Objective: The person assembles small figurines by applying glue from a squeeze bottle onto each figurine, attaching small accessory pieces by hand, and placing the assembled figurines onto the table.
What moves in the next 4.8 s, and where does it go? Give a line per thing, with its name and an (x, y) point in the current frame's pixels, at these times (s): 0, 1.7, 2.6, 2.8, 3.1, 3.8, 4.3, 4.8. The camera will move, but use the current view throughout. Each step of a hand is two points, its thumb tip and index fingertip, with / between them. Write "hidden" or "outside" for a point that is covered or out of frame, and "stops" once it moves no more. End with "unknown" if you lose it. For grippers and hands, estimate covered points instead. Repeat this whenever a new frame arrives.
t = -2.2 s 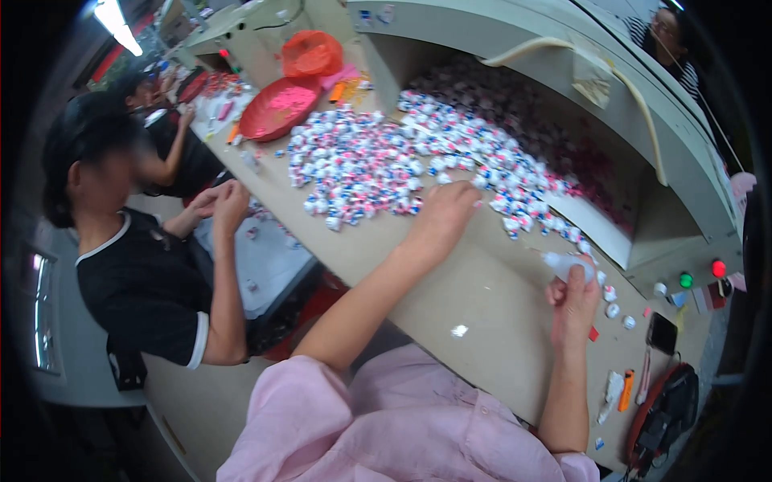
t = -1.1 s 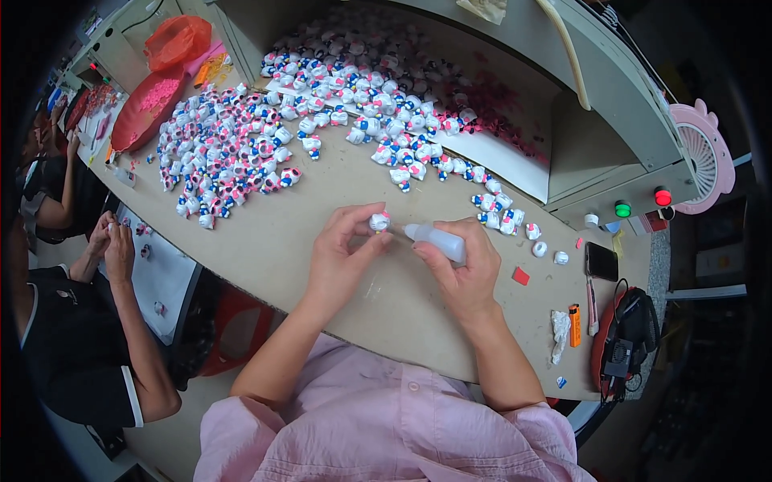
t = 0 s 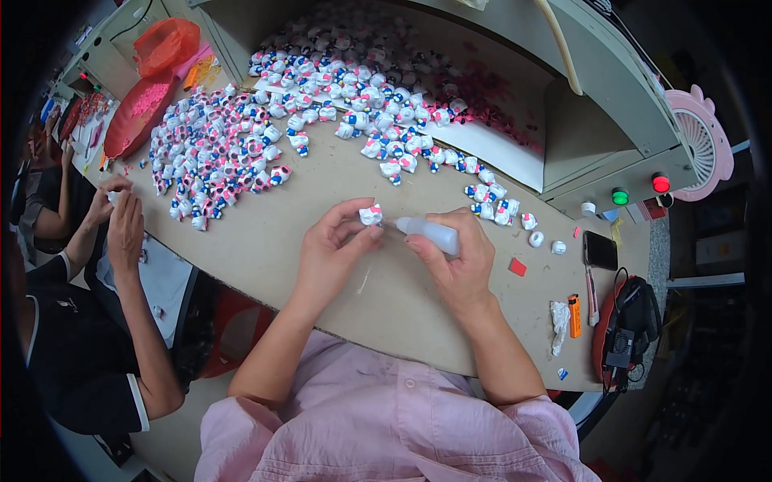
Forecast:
glue squeeze bottle: (431, 234) (518, 153) (472, 210) (450, 227) (435, 227) (427, 229) (421, 229) (428, 219)
white cat figurine: (372, 217) (375, 211) (375, 214) (380, 216) (382, 220) (385, 227) (384, 229) (295, 184)
tiny pink sunglasses: hidden hidden (437, 201) (407, 223) (391, 221) hidden hidden hidden
left hand: (375, 231)/(371, 203) (375, 225)/(372, 190) (375, 226)/(373, 197) (379, 228)/(378, 200) (381, 233)/(378, 204) (378, 235)/(381, 213) (372, 232)/(378, 217) (300, 144)/(294, 128)
right hand: (401, 244)/(428, 222) (494, 149)/(496, 149) (440, 206)/(438, 199) (420, 225)/(419, 219) (402, 230)/(401, 222) (394, 237)/(403, 225) (390, 238)/(392, 225) (414, 223)/(424, 209)

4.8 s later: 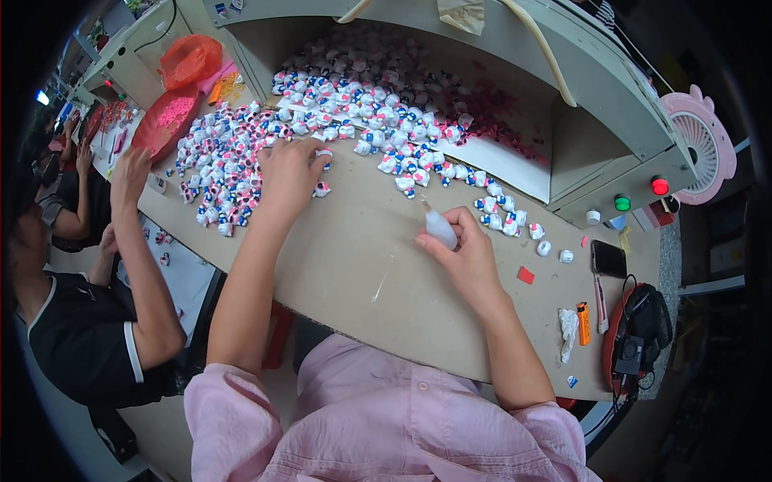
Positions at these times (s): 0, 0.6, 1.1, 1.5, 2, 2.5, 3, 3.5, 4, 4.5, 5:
glue squeeze bottle: (440, 229) (455, 242) (443, 244) (436, 249) (444, 245) (444, 241) (518, 177) (479, 146) (456, 234) (442, 236) (444, 235)
white cat figurine: (323, 157) (384, 226) (386, 228) (386, 229) (387, 227) (384, 228) (383, 225) (385, 223) (394, 227) (399, 230) (401, 234)
tiny pink sunglasses: hidden hidden hidden hidden hidden hidden hidden hidden (421, 242) (401, 236) (401, 240)
left hand: (323, 159)/(316, 144) (390, 241)/(388, 210) (392, 244)/(390, 212) (392, 244)/(390, 213) (391, 242)/(388, 215) (390, 241)/(387, 216) (387, 238)/(383, 211) (385, 235)/(382, 206) (393, 242)/(389, 211) (398, 246)/(396, 218) (396, 246)/(397, 220)
right hand: (427, 233)/(437, 220) (436, 244)/(455, 234) (419, 251)/(441, 238) (413, 256)/(436, 242) (419, 252)/(442, 238) (422, 248)/(444, 235) (490, 173)/(496, 172) (467, 152)/(474, 140) (429, 238)/(429, 232) (412, 240)/(414, 236) (412, 243)/(418, 238)

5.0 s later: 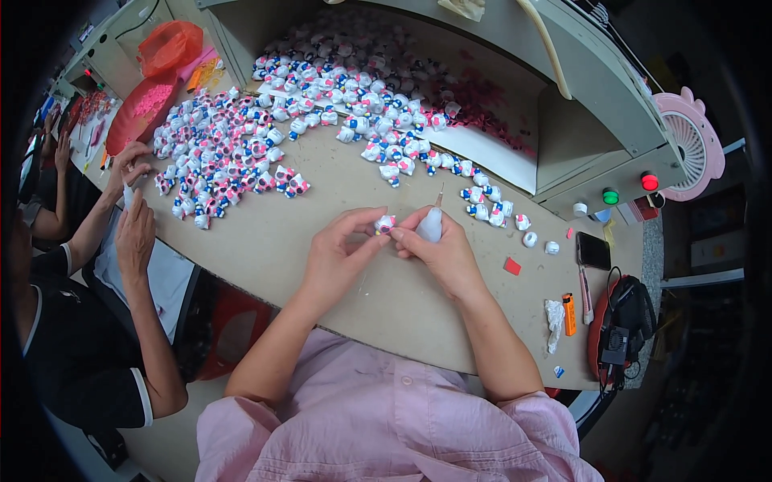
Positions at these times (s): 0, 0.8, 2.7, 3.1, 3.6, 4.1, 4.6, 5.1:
glue squeeze bottle: (429, 225) (447, 217) (430, 237) (428, 237) (426, 237) (429, 234) (431, 232) (488, 173)
white cat figurine: (385, 224) (328, 208) (294, 192) stops
left hand: (380, 237)/(380, 210) (331, 221)/(333, 202) (372, 233)/(367, 202) (375, 235)/(371, 205) (375, 237)/(372, 205) (373, 235)/(369, 206) stops
right hand: (396, 234)/(403, 229) (414, 212)/(414, 210) (408, 240)/(430, 225) unknown

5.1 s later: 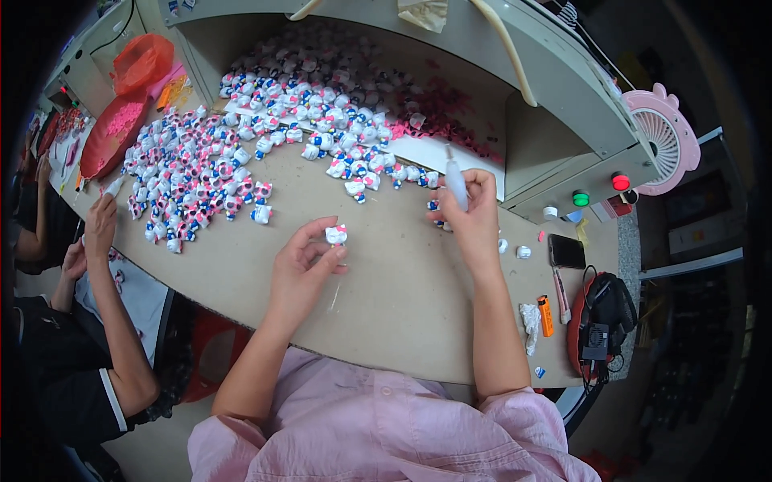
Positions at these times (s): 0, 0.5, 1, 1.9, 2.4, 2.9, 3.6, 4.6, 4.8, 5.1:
glue squeeze bottle: (456, 184) (409, 130) (458, 153) (404, 241) (395, 245) (390, 248) (421, 220) (398, 250) (397, 249) (388, 253)
white cat figurine: (337, 235) (339, 235) (339, 230) (350, 235) (352, 244) (353, 250) hidden hidden hidden hidden
white cat figurine: (355, 189) (355, 189) (355, 189) (355, 189) (355, 189) (355, 189) (355, 189) (338, 233) stops
left hand: (340, 249)/(335, 221) (344, 250)/(339, 221) (340, 245)/(336, 213) (347, 251)/(346, 222) (348, 256)/(350, 230) (345, 257)/(351, 240) (305, 198)/(301, 179) (342, 247)/(337, 219) stops
right hand: (436, 189)/(451, 179) (407, 142)/(405, 123) (445, 151)/(447, 143) (375, 246)/(373, 243) (364, 251)/(371, 246) (356, 261)/(363, 246) (404, 219)/(410, 211) (373, 261)/(395, 241) (372, 260)/(394, 240) (367, 263)/(389, 243)

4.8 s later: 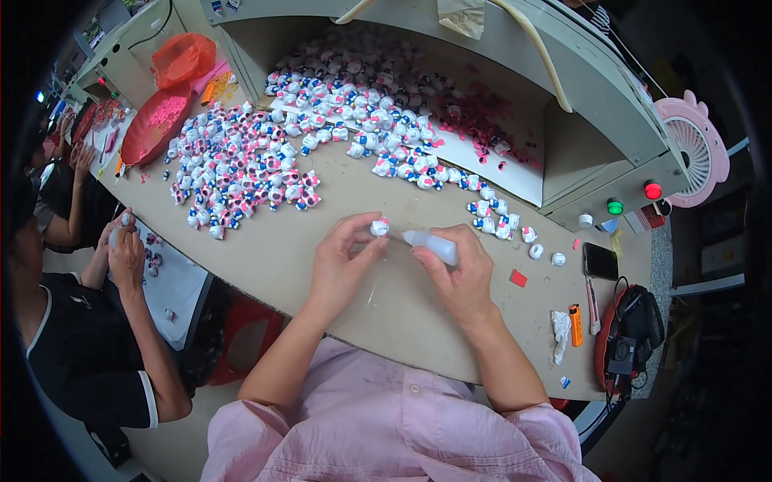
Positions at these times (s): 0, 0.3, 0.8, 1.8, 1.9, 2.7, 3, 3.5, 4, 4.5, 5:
glue squeeze bottle: (434, 246) (426, 249) (435, 244) (467, 208) (481, 199) (443, 230) (429, 229) (426, 236) (418, 239) (420, 242) (456, 214)
white cat figurine: (380, 228) (380, 227) (378, 228) (373, 225) (372, 226) (382, 225) (386, 230) (388, 234) (387, 240) (387, 242) (326, 188)
left hand: (382, 243)/(378, 217) (381, 242)/(378, 216) (380, 240)/(375, 217) (376, 237)/(370, 217) (376, 237)/(370, 217) (381, 240)/(378, 213) (384, 244)/(382, 217) (383, 245)/(385, 224) (377, 245)/(380, 224) (375, 247)/(383, 232) (343, 183)/(340, 161)
right hand: (410, 255)/(433, 237) (405, 257)/(427, 239) (413, 253)/(433, 236) (451, 216)/(463, 210) (462, 206)/(472, 202) (416, 238)/(413, 233) (401, 236)/(403, 230) (399, 240)/(405, 233) (392, 249)/(394, 232) (389, 252)/(396, 236) (433, 215)/(433, 206)

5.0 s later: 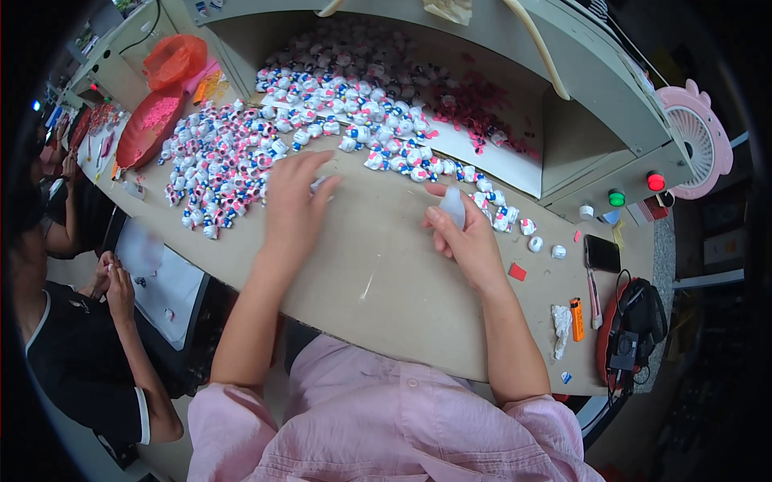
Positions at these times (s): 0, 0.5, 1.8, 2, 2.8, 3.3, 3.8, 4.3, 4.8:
glue squeeze bottle: (452, 208) (460, 213) (415, 246) (417, 246) (419, 245) (502, 148) (485, 153) (451, 216) (421, 230)
white cat figurine: (318, 184) (343, 168) stops
white cat figurine: (376, 160) (367, 209) (364, 231) (362, 229) (365, 226) (363, 225) (366, 224) (371, 226) (376, 231)
tiny pink sunglasses: hidden hidden hidden hidden hidden hidden hidden (409, 213) (380, 236)
left hand: (335, 179)/(332, 156) (373, 222)/(372, 193) (372, 244)/(369, 214) (370, 242)/(367, 214) (370, 240)/(367, 214) (368, 240)/(365, 211) (367, 238)/(364, 206) (371, 243)/(369, 213) (374, 244)/(375, 219)
right hand: (428, 210)/(428, 200) (453, 213)/(457, 204) (389, 260)/(414, 237) (390, 260)/(416, 236) (393, 255)/(418, 237) (489, 144)/(502, 145) (481, 155)/(486, 144) (422, 215)/(425, 214) (389, 238)/(410, 228)

